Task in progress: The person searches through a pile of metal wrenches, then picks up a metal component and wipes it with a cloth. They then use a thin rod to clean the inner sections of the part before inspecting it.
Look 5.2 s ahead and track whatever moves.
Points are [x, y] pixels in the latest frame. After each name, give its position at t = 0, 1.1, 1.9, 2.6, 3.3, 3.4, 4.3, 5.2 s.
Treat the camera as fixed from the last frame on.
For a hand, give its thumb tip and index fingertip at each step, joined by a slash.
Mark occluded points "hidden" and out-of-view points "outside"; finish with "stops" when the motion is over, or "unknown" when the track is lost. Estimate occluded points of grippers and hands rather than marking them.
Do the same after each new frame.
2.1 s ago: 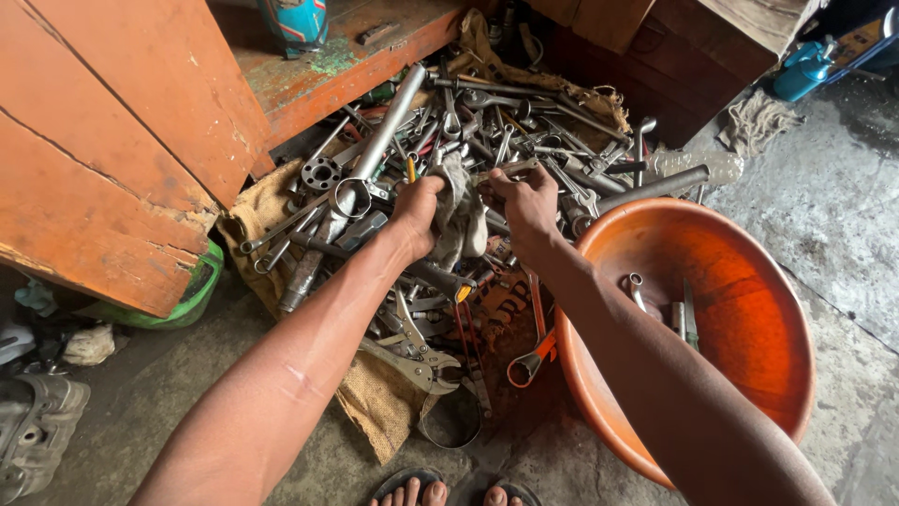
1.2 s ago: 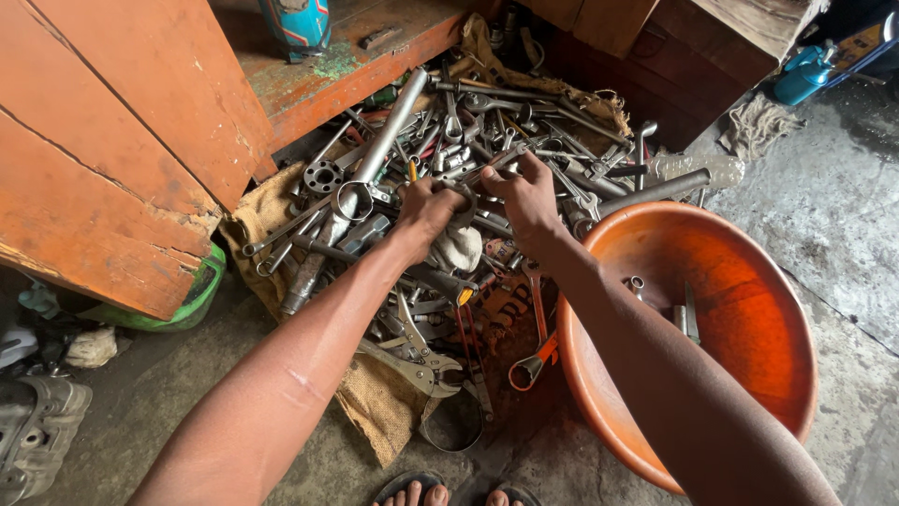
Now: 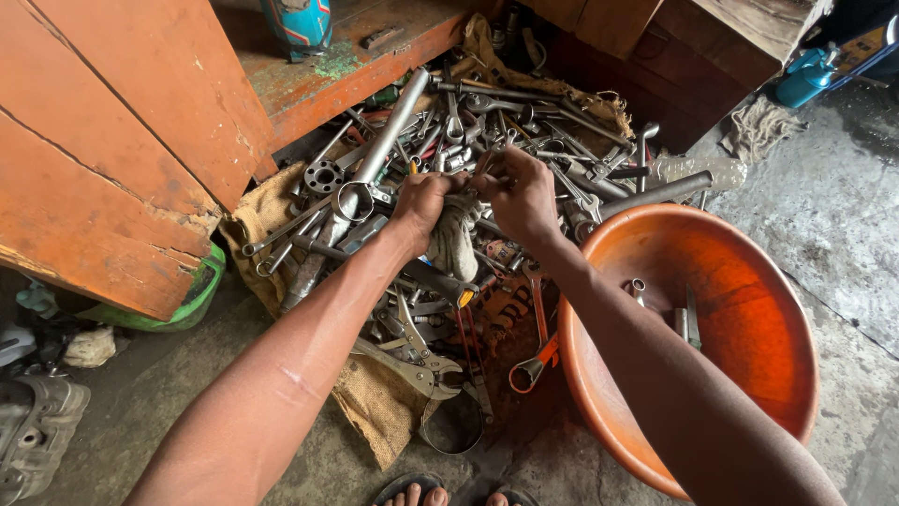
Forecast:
grey cloth rag: [454, 236] [468, 230] [393, 174] [385, 197] [431, 209] [457, 217] [435, 195] [465, 172]
short steel socket tool: [475, 174] [501, 159] hidden hidden hidden hidden hidden hidden
left hand: [458, 181]/[462, 189] [467, 174]/[470, 170] [368, 141]/[399, 141] [365, 151]/[401, 155] [450, 175]/[455, 201] [457, 171]/[476, 204] [412, 150]/[432, 164] [436, 136]/[461, 143]
right hand: [482, 178]/[484, 174] [491, 173]/[487, 163] [612, 234]/[611, 218] [495, 260]/[502, 260] [491, 189]/[490, 189] [485, 182]/[485, 178] [445, 216]/[447, 203] [491, 187]/[487, 175]

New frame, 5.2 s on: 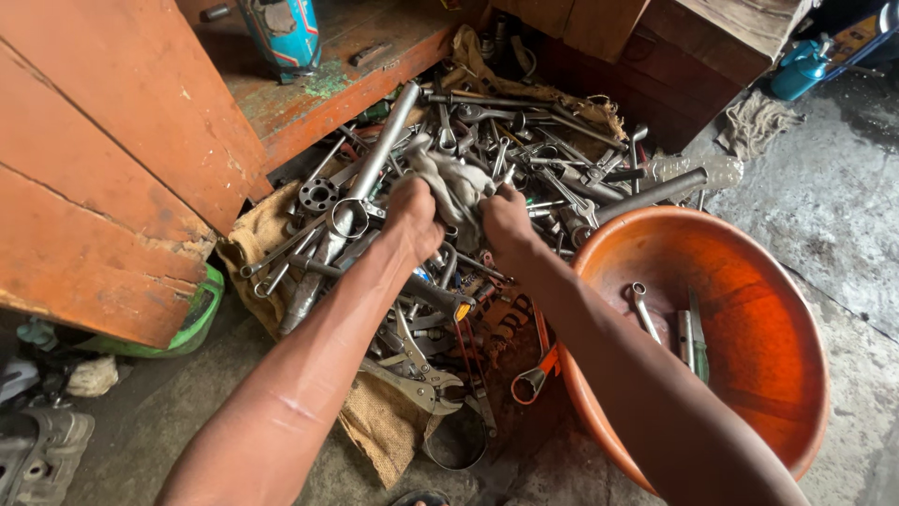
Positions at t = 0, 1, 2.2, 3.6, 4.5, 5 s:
grey cloth rag: [455, 190] [432, 196] [442, 198] [473, 238] [431, 208] [431, 233]
slim steel bar: hidden hidden hidden hidden [473, 219] [450, 221]
left hand: [424, 156]/[449, 161] [398, 163]/[416, 165] [413, 163]/[426, 162] [474, 217]/[478, 248] [439, 186]/[445, 208] [425, 201]/[429, 212]
right hand: [483, 203]/[479, 191] [474, 217]/[450, 222] [477, 202]/[465, 224] [483, 181]/[469, 199] [483, 211]/[467, 230] [460, 234]/[464, 249]

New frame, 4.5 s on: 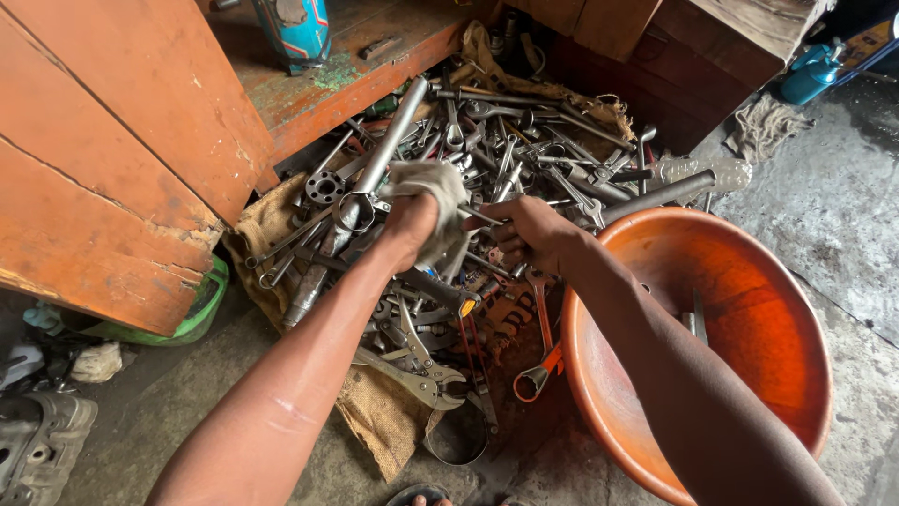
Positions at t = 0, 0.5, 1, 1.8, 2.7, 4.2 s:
grey cloth rag: [435, 204] [435, 229] [448, 218] [437, 225] [466, 228] [490, 252]
slim steel bar: [478, 215] [455, 217] [485, 211] [487, 231] [487, 228] [529, 228]
left hand: [444, 182]/[450, 204] [430, 196]/[433, 208] [441, 212]/[452, 197] [416, 184]/[429, 198] [445, 219]/[437, 219] [485, 203]/[493, 228]
right hand: [488, 207]/[472, 227] [465, 230]/[468, 245] [498, 219]/[485, 231] [498, 225]/[484, 237] [499, 225]/[482, 230] [553, 224]/[538, 220]

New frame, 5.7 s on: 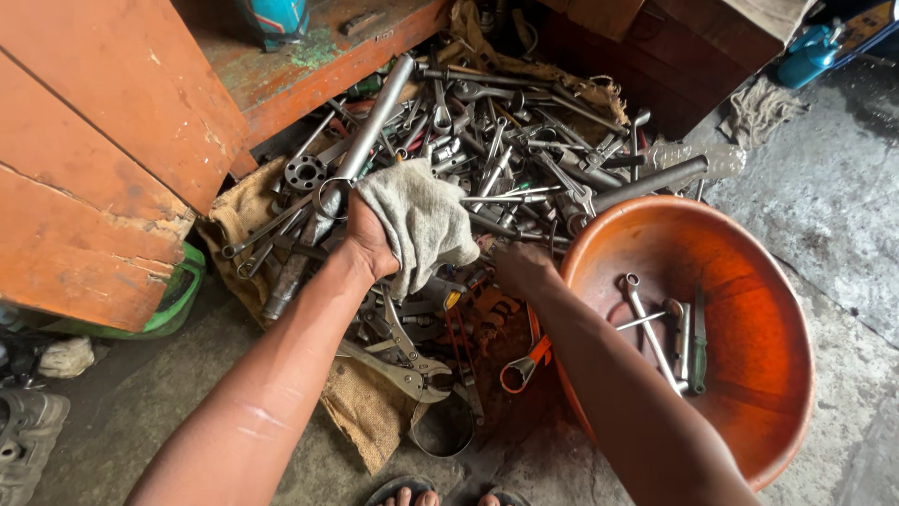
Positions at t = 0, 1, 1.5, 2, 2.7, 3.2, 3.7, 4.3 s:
grey cloth rag: [419, 218] [446, 226] [455, 231] [451, 233] [444, 231] [431, 235] [430, 221] [423, 257]
tubular steel socket: hidden [470, 203] [472, 199] [475, 194] [479, 201] [449, 219] [461, 205] [462, 202]
left hand: [390, 162]/[428, 170] [442, 181]/[451, 201] [442, 192]/[451, 192] [444, 204]/[448, 194] [437, 203]/[450, 213] [425, 210]/[429, 202] [434, 193]/[445, 197] [438, 226]/[436, 195]
right hand: [508, 273]/[512, 275] [478, 199]/[478, 192] [472, 206]/[472, 200] [481, 191]/[466, 201] [491, 214]/[477, 200] [492, 222]/[501, 209] [473, 213]/[467, 200] [483, 211]/[480, 197]

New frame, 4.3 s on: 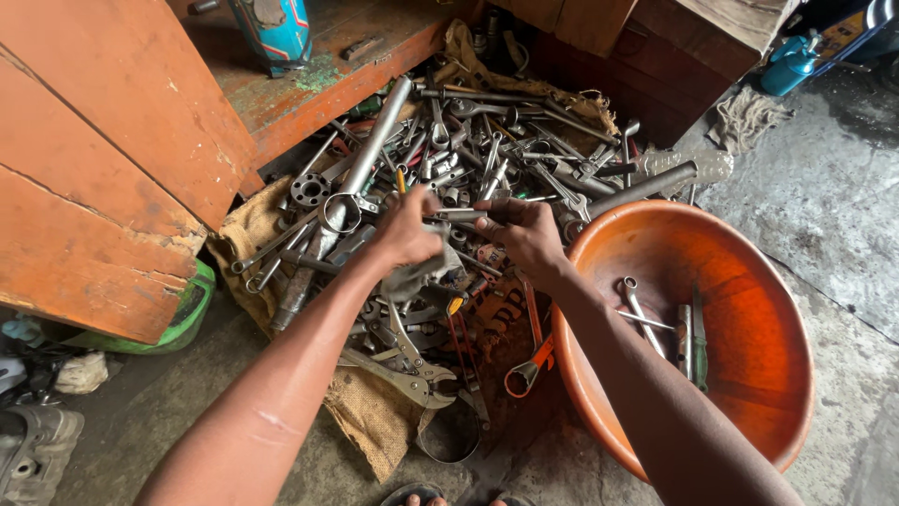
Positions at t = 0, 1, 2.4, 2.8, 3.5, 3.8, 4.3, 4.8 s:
grey cloth rag: [421, 270] [418, 243] [478, 270] [474, 270] stops
tubular steel socket: [458, 215] [392, 174] [446, 211] [446, 214] [452, 214] stops
left hand: [436, 239]/[433, 210] [386, 166]/[387, 169] [442, 209]/[443, 222] [444, 207]/[444, 226] [450, 213]/[443, 234] [448, 214]/[442, 231] [455, 209]/[443, 231] [453, 209]/[444, 223]
right hand: [478, 223]/[475, 210] [470, 243]/[469, 244] [491, 218]/[489, 220] [471, 220]/[466, 218] [472, 220]/[471, 212] [466, 224]/[467, 220] [473, 224]/[475, 216] [472, 216]/[462, 213]

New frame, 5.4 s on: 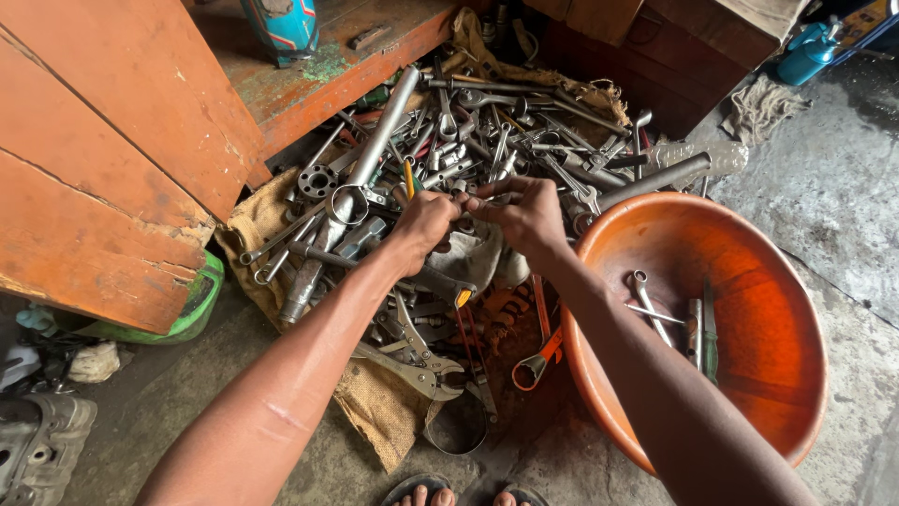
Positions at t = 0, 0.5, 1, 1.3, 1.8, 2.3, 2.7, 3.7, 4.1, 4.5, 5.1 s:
grey cloth rag: [475, 254] [479, 259] [486, 257] [488, 271] [488, 270] [479, 271] [484, 266] [487, 263] [493, 280] [467, 261] [467, 261]
tubular steel socket: [461, 205] [460, 205] [468, 202] [472, 201] [465, 201] [455, 178] [467, 205] [464, 203] [458, 205] stops
left hand: [451, 216]/[440, 219] [453, 200]/[444, 211] [452, 218]/[469, 213] [478, 212]/[492, 202] [464, 217]/[481, 190] [461, 192]/[462, 177] [464, 199]/[462, 220] [454, 215]/[450, 198] [452, 217]/[447, 197] [450, 214]/[451, 191] [455, 214]/[461, 193]
right hand: [475, 205]/[478, 201] [473, 207]/[469, 198] [488, 210]/[491, 209] [499, 203]/[497, 205] [492, 206]/[488, 208] [474, 208]/[463, 228] [483, 210]/[479, 209] [504, 208]/[495, 194] [490, 232]/[487, 248] [522, 237]/[510, 237] [553, 193]/[530, 179]

